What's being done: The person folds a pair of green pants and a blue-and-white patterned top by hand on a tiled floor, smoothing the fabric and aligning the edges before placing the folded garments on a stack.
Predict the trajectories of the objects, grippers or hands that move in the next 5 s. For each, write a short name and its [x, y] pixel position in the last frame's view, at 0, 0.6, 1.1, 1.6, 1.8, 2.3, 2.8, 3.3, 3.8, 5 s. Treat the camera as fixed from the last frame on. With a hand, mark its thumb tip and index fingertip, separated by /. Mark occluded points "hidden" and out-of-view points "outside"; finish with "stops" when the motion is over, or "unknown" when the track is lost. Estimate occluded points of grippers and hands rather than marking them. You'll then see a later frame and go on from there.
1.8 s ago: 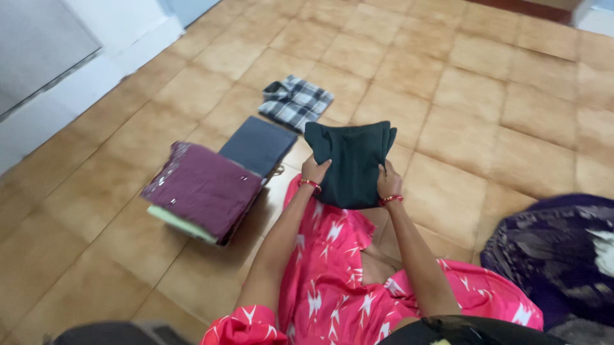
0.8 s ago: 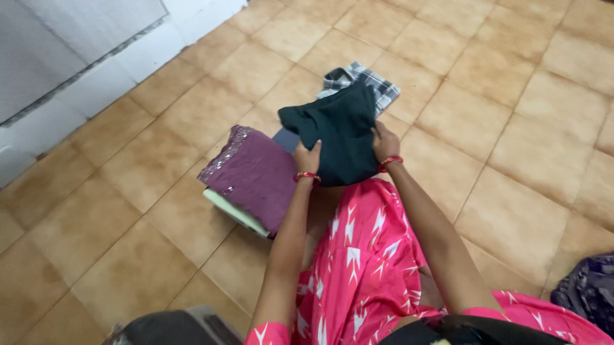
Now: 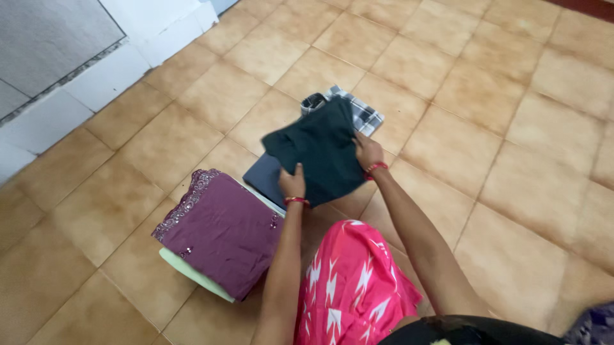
dark green folded pants: [319, 153] [282, 165] stops
dark purple cloth with gold border: [595, 328] [595, 328] [595, 328] [595, 328] [595, 328] [595, 328] outside outside outside outside
left hand: [299, 164]/[288, 164] [281, 188]/[249, 191] [301, 200]/[268, 194] [398, 222]/[381, 196] [444, 271]/[435, 242] [472, 332]/[475, 305] outside/[499, 309] outside/[490, 304] outside/[492, 302] outside
right hand: [354, 138]/[355, 131] [322, 156]/[326, 142] [354, 174]/[357, 161] [433, 264]/[450, 247] [472, 297]/[484, 287] outside outside outside outside outside

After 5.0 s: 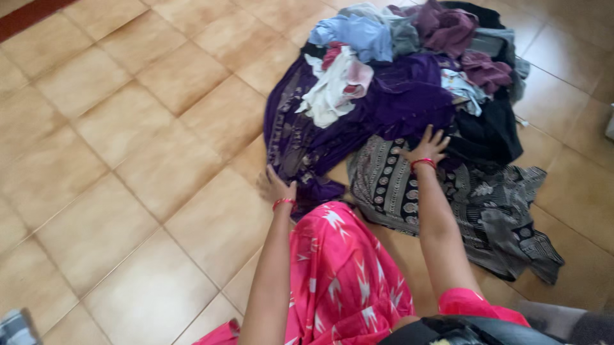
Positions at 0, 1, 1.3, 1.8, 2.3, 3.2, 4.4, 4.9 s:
light blue patterned top: [460, 90] [460, 90] [460, 90] [460, 90] [441, 152] [250, 306] [205, 342] outside
dark purple cloth with gold border: [345, 129] [348, 122] [343, 127] [333, 134] [328, 140] stops
black-and-white printed garment: [451, 201] [461, 207] [457, 226] [462, 237] [450, 243] stops
black garment with small sequins: [485, 132] [482, 140] [453, 172] [447, 189] [452, 198] [409, 209] stops
left hand: [296, 182]/[266, 165] [365, 176]/[369, 144] [377, 156]/[381, 132] [402, 161]/[408, 133] [407, 171]/[405, 166] outside [177, 330]/[174, 331] outside
right hand: [396, 152]/[433, 122] [410, 161]/[416, 154] [378, 184]/[384, 183] [353, 192]/[359, 181] [354, 198]/[359, 186] [263, 272]/[262, 256] [257, 273]/[256, 266] [247, 255]/[241, 251]

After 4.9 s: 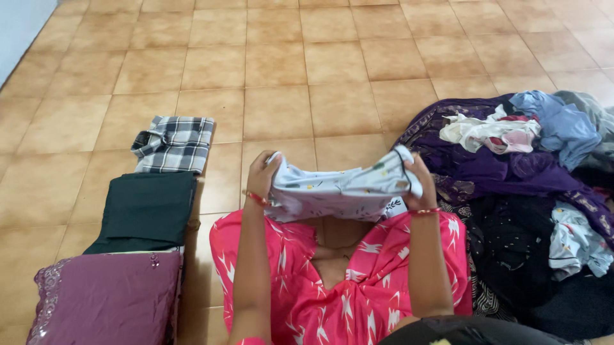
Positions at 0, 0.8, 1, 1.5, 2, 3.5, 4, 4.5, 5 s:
light blue patterned top: [338, 192] [322, 157] [326, 153] [348, 163] [390, 201] [352, 184] stops
left hand: [279, 158]/[280, 157] [291, 186]/[268, 172] [297, 187]/[292, 187] [308, 185]/[295, 172] [321, 181]/[324, 180] [322, 207]/[319, 209] [318, 208]/[316, 204] [317, 207]/[316, 202] [310, 204]/[307, 188]
right hand: [406, 161]/[404, 157] [361, 198]/[368, 187] [330, 212]/[337, 195] [377, 156]/[370, 149] [440, 160]/[430, 148] [330, 193]/[335, 184] [363, 198]/[363, 190] [365, 186]/[360, 183] [359, 193]/[359, 187]

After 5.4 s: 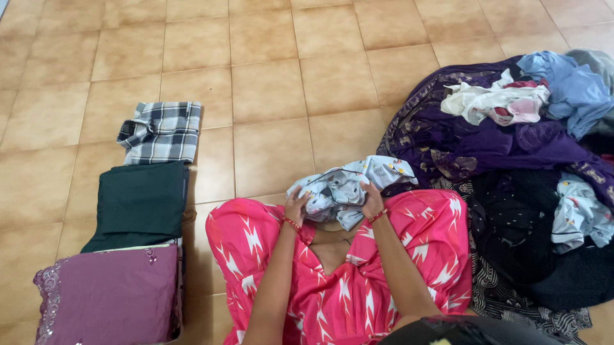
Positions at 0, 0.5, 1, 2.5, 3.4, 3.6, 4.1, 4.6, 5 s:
light blue patterned top: [343, 189] [345, 191] [345, 191] [314, 146] [312, 139] [314, 139] [317, 145] [321, 145] [328, 146]
left hand: [309, 192]/[304, 181] [303, 197]/[298, 190] [321, 192]/[316, 185] [270, 151]/[258, 145] [289, 175]/[283, 170] [299, 168]/[293, 166] [300, 198]/[295, 190] [299, 192]/[290, 189] [259, 171]/[258, 166]
right hand: [362, 180]/[359, 174] [376, 186]/[375, 178] [356, 180]/[356, 177] [394, 117]/[386, 116] [381, 171]/[378, 163] [382, 167]/[380, 162] [382, 174]/[376, 167] [386, 173]/[384, 164] [418, 157]/[414, 152]

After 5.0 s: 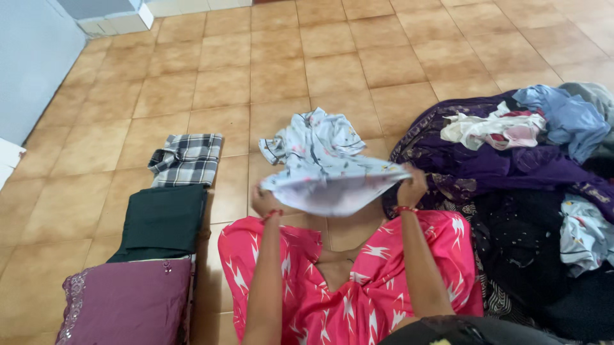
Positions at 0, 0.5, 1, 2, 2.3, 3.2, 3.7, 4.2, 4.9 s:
light blue patterned top: [326, 163] [322, 157] [317, 179] [305, 138] stops
left hand: [264, 187]/[263, 183] [203, 151]/[196, 146] [204, 123]/[206, 118] [259, 192]/[260, 188] [264, 195]/[261, 191] [270, 197]/[272, 198] stops
right hand: [409, 171]/[405, 166] [438, 118]/[436, 104] [419, 75]/[410, 76] [398, 160]/[395, 159] [345, 170]/[342, 163] [340, 180]/[342, 173] [335, 173]/[339, 169] [309, 191]/[313, 175] [333, 183]/[332, 177]

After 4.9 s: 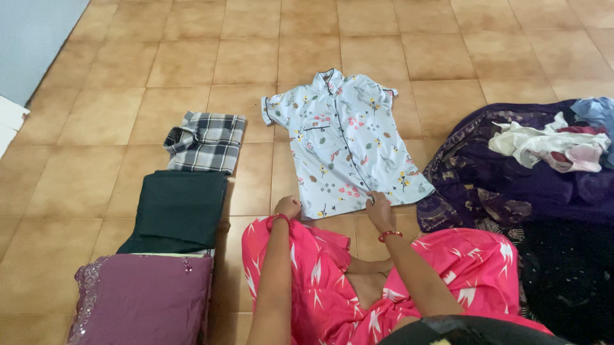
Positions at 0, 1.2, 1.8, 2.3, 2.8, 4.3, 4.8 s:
light blue patterned top: [345, 146] [352, 150] [352, 156] [351, 156] [350, 156] [353, 178] [351, 177]
left hand: [299, 201]/[298, 203] [302, 210]/[300, 202] [304, 215]/[304, 213] [304, 215]/[304, 207] [307, 216]/[310, 209] [319, 213]/[320, 198] [356, 219]/[356, 209]
right hand: [367, 197]/[367, 190] [439, 188]/[443, 191] [374, 219]/[375, 206] [370, 226]/[360, 214] [370, 224]/[365, 209] [365, 233]/[362, 228] [361, 215]/[357, 203]

